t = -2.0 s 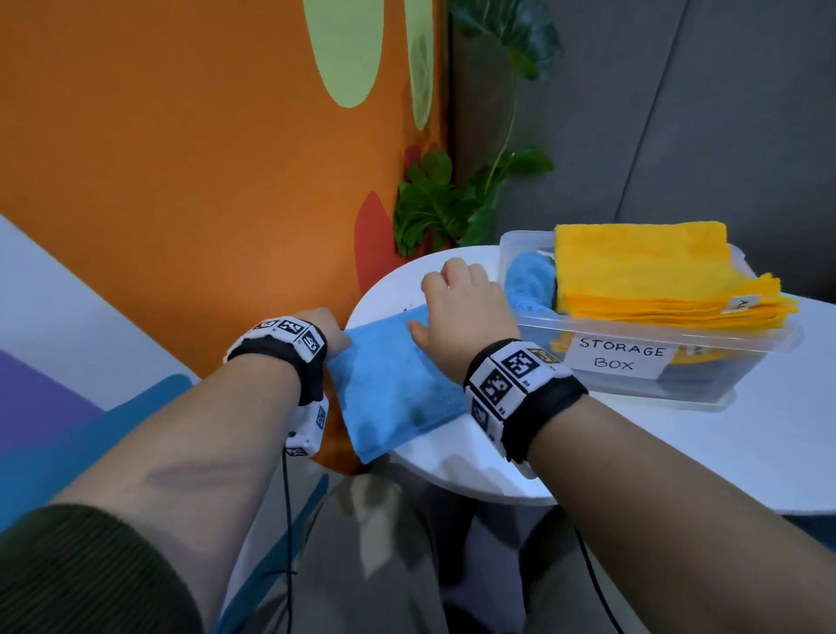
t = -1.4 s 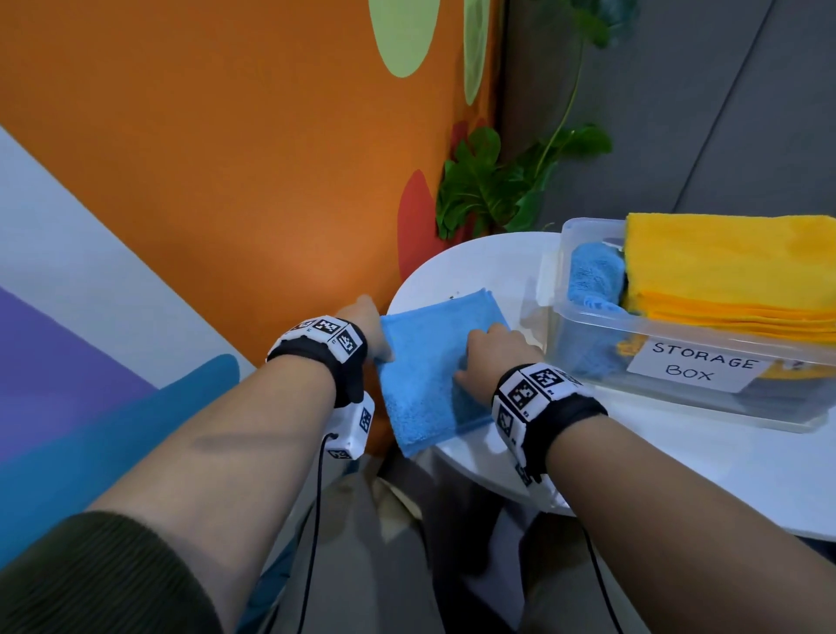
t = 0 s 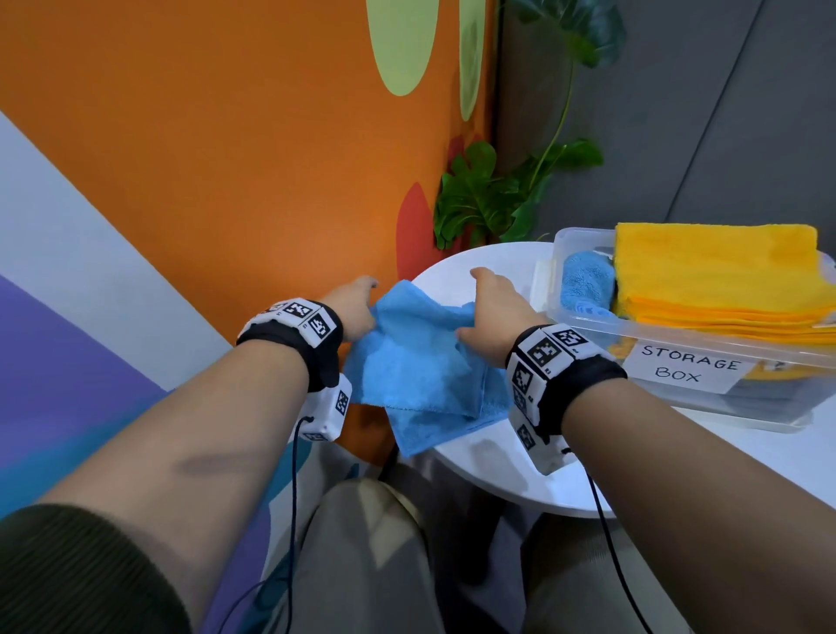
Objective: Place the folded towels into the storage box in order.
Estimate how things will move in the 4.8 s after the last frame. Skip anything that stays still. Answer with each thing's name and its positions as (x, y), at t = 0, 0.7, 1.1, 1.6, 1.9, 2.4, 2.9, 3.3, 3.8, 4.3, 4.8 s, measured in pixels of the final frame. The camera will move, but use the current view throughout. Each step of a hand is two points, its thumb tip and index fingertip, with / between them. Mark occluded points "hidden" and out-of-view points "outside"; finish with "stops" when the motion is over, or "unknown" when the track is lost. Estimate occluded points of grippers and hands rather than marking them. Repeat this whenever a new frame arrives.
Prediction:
blue towel: (418, 353) (419, 355) (427, 357) (420, 321) (411, 307) (438, 384) (431, 387) (435, 404) (435, 403) (437, 409) (432, 394)
left hand: (375, 322)/(380, 287) (375, 359)/(359, 334) (388, 369)/(360, 363) (388, 292)/(395, 282) (384, 273)/(390, 253) (396, 336)/(398, 302) (381, 340)/(378, 332) (376, 357)/(386, 358) (393, 362)/(398, 337) (399, 378)/(397, 361) (394, 375)/(401, 360)
right hand: (464, 326)/(474, 267) (469, 354)/(484, 367) (494, 372)/(501, 380) (451, 305)/(494, 241) (469, 273)/(473, 275) (491, 342)/(502, 334) (460, 327)/(449, 313) (476, 341)/(471, 347) (478, 335)/(458, 324) (467, 353)/(463, 352) (472, 362)/(456, 352)

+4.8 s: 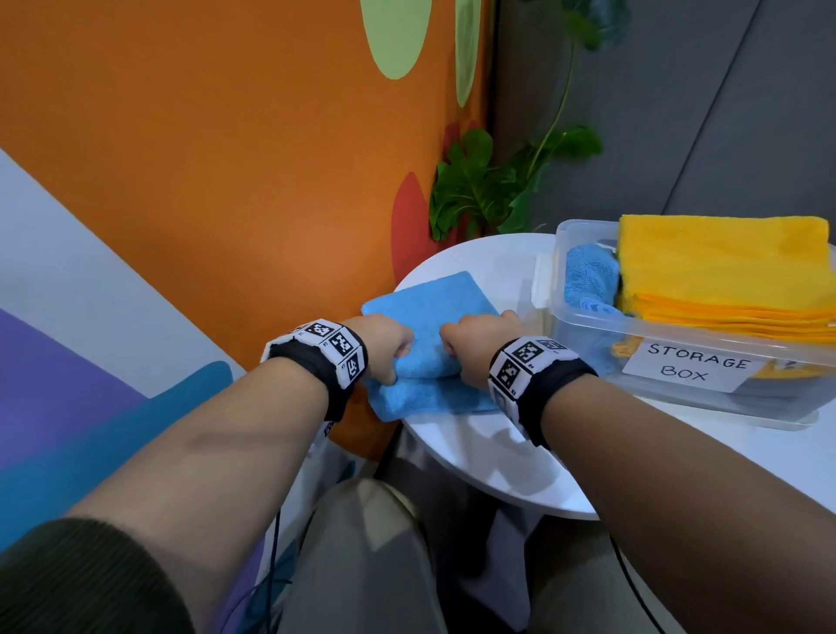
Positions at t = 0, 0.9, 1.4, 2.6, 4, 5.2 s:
blue towel: (431, 395) (427, 378) (444, 360) (613, 251) (601, 276) (578, 294)
left hand: (391, 374)/(398, 359) (395, 390)/(402, 354) (409, 377)/(418, 334) (617, 241)/(609, 244) (607, 248)/(612, 255) (608, 266)/(592, 292)
right hand: (471, 360)/(455, 349) (465, 394)/(465, 367) (491, 374)/(492, 351) (625, 276)/(640, 283) (559, 314)/(596, 298) (562, 311)/(594, 330)

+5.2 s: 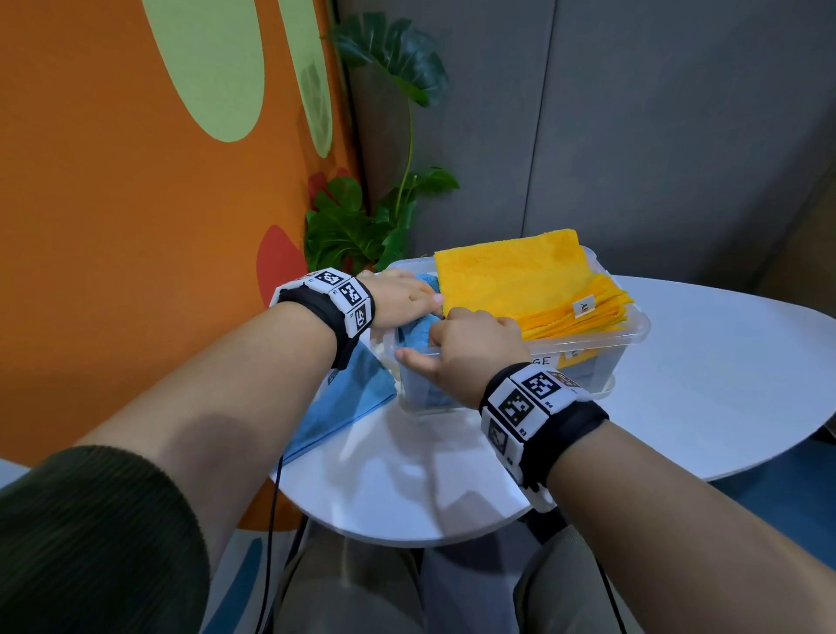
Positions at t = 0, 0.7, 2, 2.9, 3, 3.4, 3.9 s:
blue towel: (421, 327) (422, 314) (432, 319) (422, 320) (421, 320) (421, 310) (418, 303)
left hand: (442, 297)/(440, 321) (417, 287)/(424, 284) (424, 337)/(423, 339) (421, 354)/(438, 330) (420, 352)/(439, 324) (401, 318)/(391, 288) (401, 318)/(398, 301)
right hand: (400, 348)/(438, 358) (400, 343)/(445, 374) (411, 358)/(450, 330) (416, 348)/(447, 345) (415, 348)/(441, 359) (414, 350)/(456, 344) (405, 350)/(422, 353)

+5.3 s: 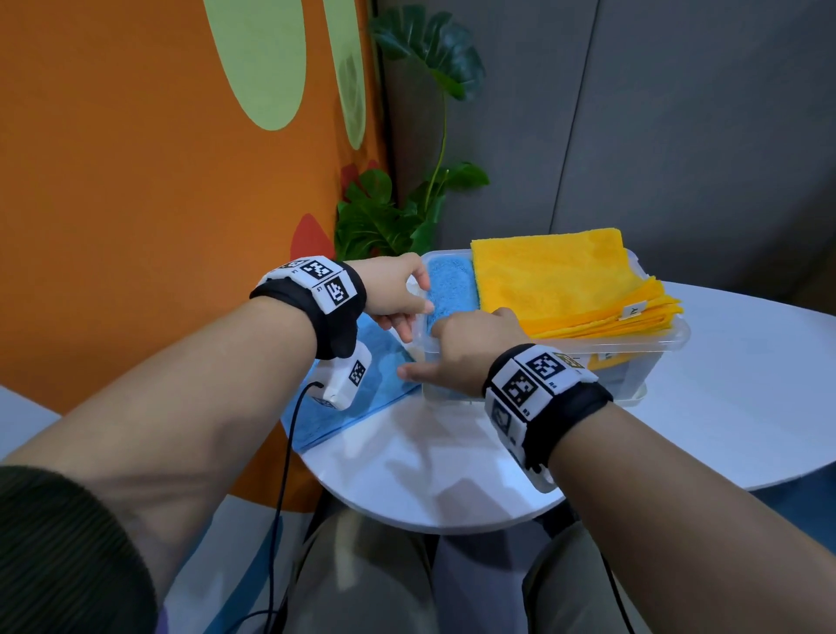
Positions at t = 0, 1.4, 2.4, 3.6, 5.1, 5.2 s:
blue towel: (366, 379) (306, 401) (309, 420) (303, 419) (305, 408) (303, 408)
left hand: (435, 301)/(428, 287) (273, 367)/(268, 360) (285, 387)/(284, 377) (291, 409)/(284, 391) (300, 438)/(293, 400) (293, 434)/(292, 395)
right hand: (399, 363)/(450, 359) (320, 406)/(325, 402) (335, 349)/(320, 355) (342, 367)/(326, 361) (343, 396)/(339, 380) (346, 395)/(341, 381)

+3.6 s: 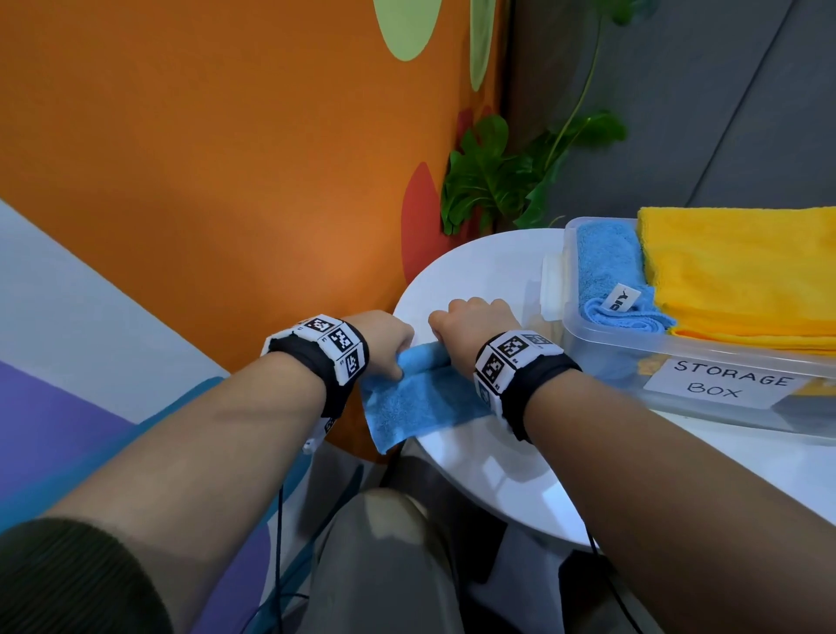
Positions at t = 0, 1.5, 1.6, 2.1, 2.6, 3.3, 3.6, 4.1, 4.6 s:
blue towel: (423, 392) (427, 381) (425, 382) (459, 261) (691, 221) (669, 256) (673, 236) (672, 260) (665, 257)
left hand: (400, 375)/(396, 355) (410, 408)/(406, 367) (402, 401)/(404, 361) (424, 241)/(433, 226) (634, 218)/(642, 191) (618, 254)/(603, 273) (591, 266)/(594, 280) (608, 286)/(607, 254) (605, 284)/(600, 247)
right hand: (459, 339)/(441, 329) (457, 370)/(453, 352) (461, 371)/(456, 353) (477, 285)/(482, 240) (669, 281)/(678, 254) (639, 284)/(648, 266) (616, 291)/(604, 289) (577, 329)/(592, 319) (570, 326)/(593, 294)

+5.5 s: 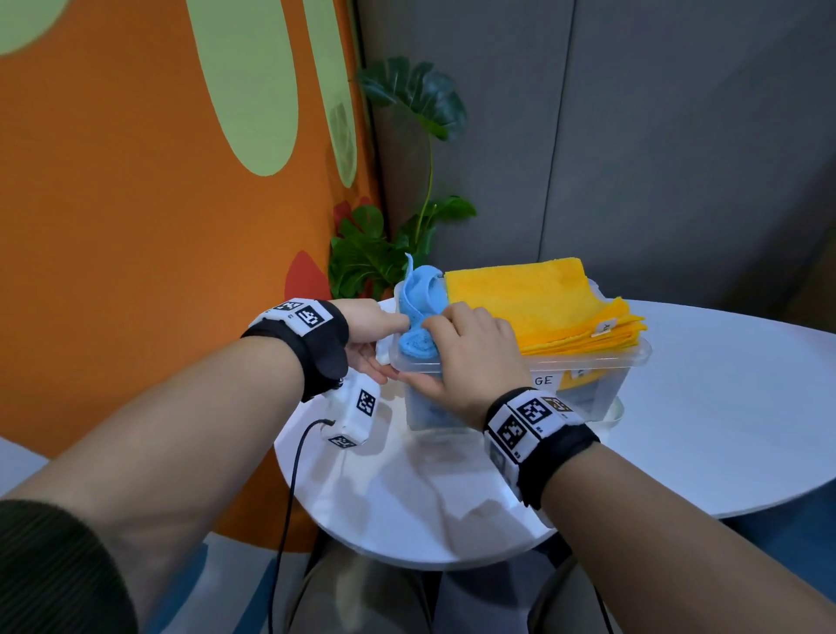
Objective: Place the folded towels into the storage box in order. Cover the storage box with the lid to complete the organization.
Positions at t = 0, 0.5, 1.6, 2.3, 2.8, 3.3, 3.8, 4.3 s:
blue towel: (422, 314) (302, 282) (302, 282) (302, 282) (302, 282) (366, 343) (368, 338) (372, 334)
clear plastic storage box: (516, 365) (479, 343) (381, 300) (389, 316) (431, 370) (442, 381) stops
white box lid: hidden (489, 421) (529, 327) (585, 273) (498, 162) (418, 164) (435, 177) (434, 188)
left hand: (408, 334)/(404, 352) (394, 309)/(379, 329) (308, 284)/(310, 308) (299, 316)/(310, 316) (347, 348)/(350, 360) (361, 314)/(341, 334) (380, 320)/(354, 308) (384, 318)/(378, 311)
right hand: (399, 368)/(432, 338) (411, 356)/(420, 306) (528, 372)/(494, 350) (573, 308)/(560, 291) (508, 223)/(509, 213) (452, 224)/(455, 224) (469, 222)/(472, 224) (466, 225)/(471, 228)

